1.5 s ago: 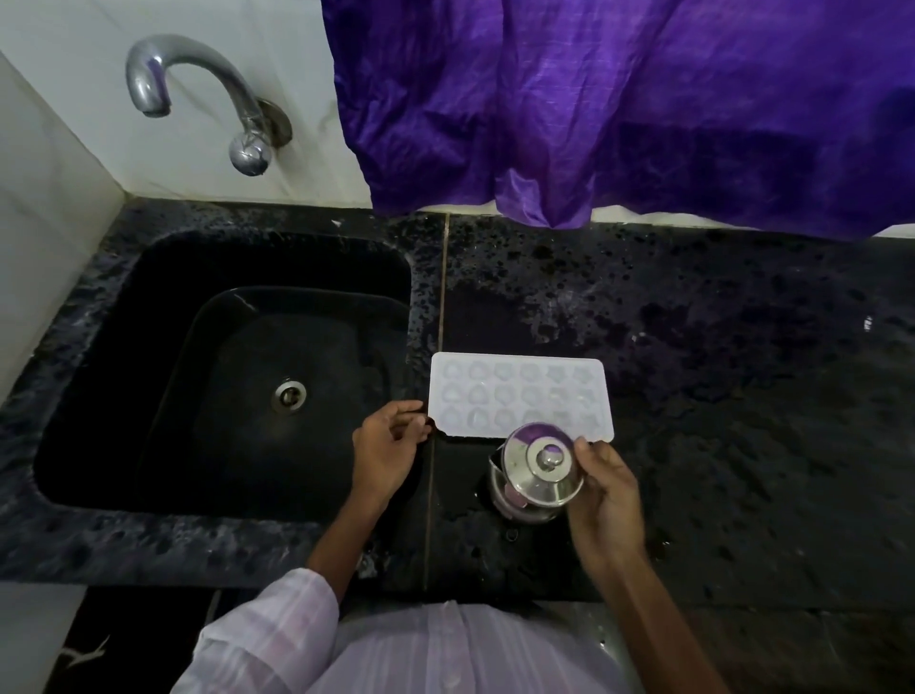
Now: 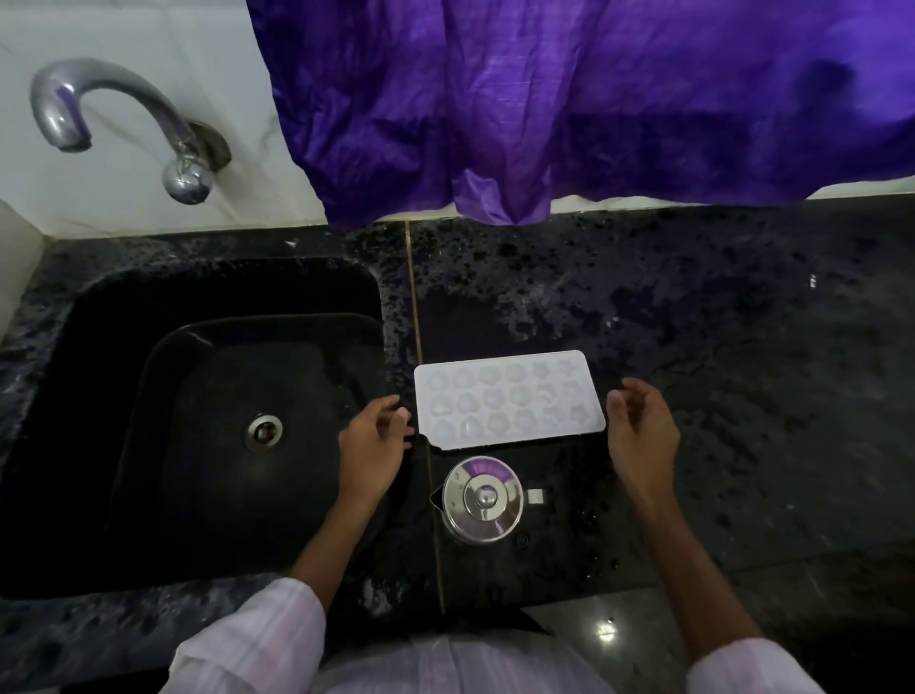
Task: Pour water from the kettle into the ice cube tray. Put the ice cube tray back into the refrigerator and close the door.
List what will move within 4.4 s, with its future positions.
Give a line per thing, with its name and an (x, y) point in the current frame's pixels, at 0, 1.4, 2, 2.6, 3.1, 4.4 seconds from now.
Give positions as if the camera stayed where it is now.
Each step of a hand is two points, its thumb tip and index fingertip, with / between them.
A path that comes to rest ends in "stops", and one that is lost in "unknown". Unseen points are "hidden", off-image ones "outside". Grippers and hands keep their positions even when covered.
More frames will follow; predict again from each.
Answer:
white ice cube tray: (508, 399) (526, 390) (589, 408) (736, 579) outside hidden
left hand: (398, 411)/(398, 398) (425, 397)/(418, 382) (465, 387)/(464, 366) (589, 467)/(599, 447) (752, 648)/(770, 625) outside
right hand: (615, 393)/(620, 382) (620, 371)/(606, 364) (711, 413)/(696, 398) (901, 682)/(878, 642) outside unknown

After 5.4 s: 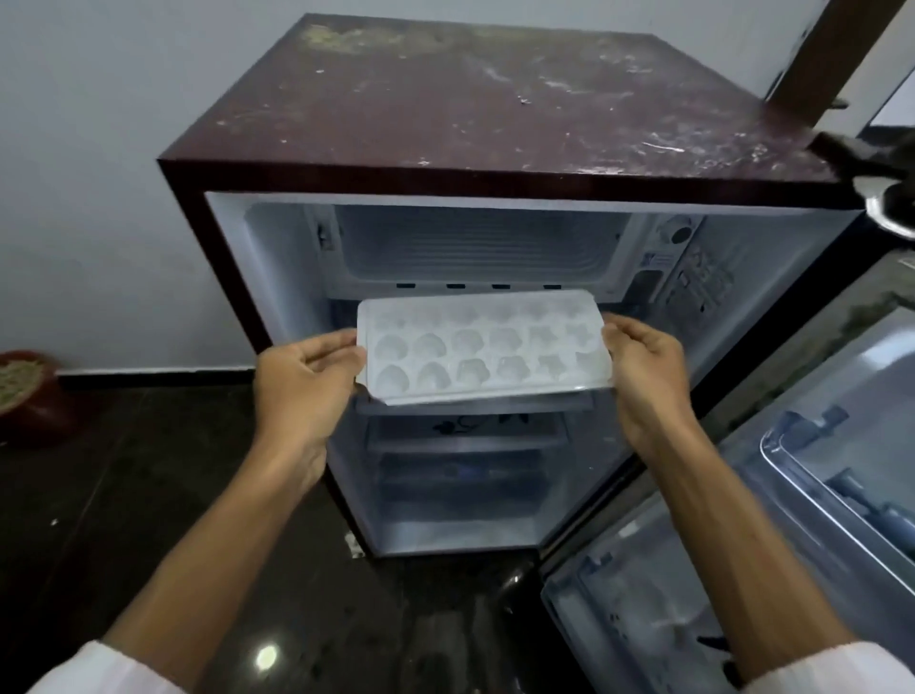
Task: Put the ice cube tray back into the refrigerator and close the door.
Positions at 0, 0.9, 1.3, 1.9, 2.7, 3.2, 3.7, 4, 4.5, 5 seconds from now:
white ice cube tray: (483, 345) (480, 255) (478, 246) (475, 233) stops
maroon refrigerator door: (786, 515) (786, 515) (786, 515) (786, 515) (786, 515) (786, 515) (786, 515) (786, 515) outside outside
left hand: (359, 350)/(356, 331) (399, 242)/(398, 248) unknown
right hand: (603, 331)/(582, 320) (579, 239)/(562, 250) unknown

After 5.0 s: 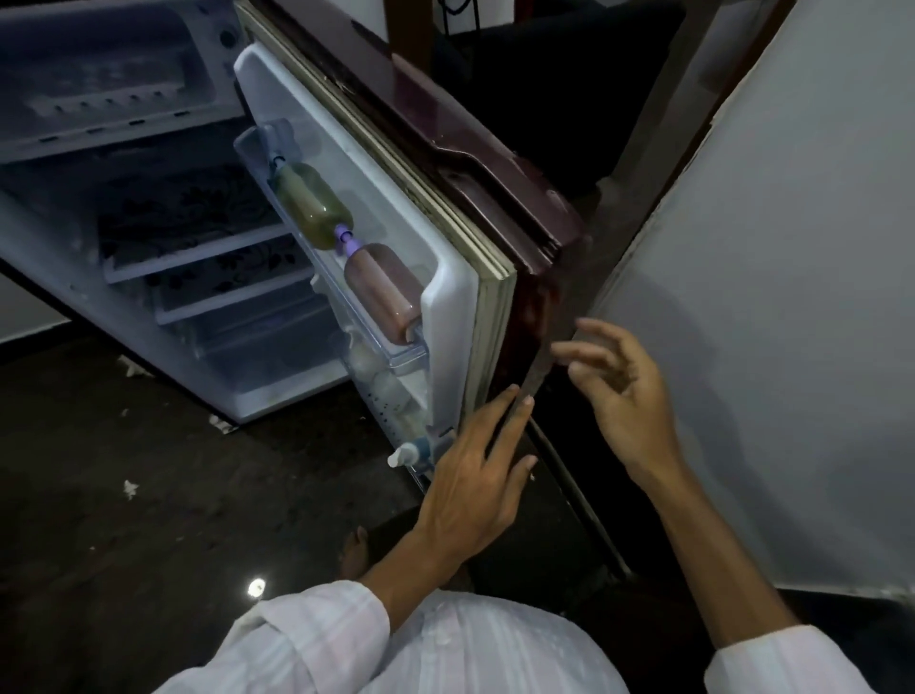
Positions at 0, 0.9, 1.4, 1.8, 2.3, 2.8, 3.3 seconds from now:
maroon refrigerator door: (407, 258) (305, 284) (250, 268) (219, 240) (211, 211) (202, 189) (204, 184)
left hand: (527, 452)/(523, 394) (441, 446)/(398, 396) (263, 432)/(244, 404) (126, 428)/(143, 408) (18, 382)/(21, 363) outside outside
right hand: (571, 365)/(572, 324) (410, 376)/(405, 342) (234, 411)/(231, 373) (114, 392)/(96, 384) outside outside outside

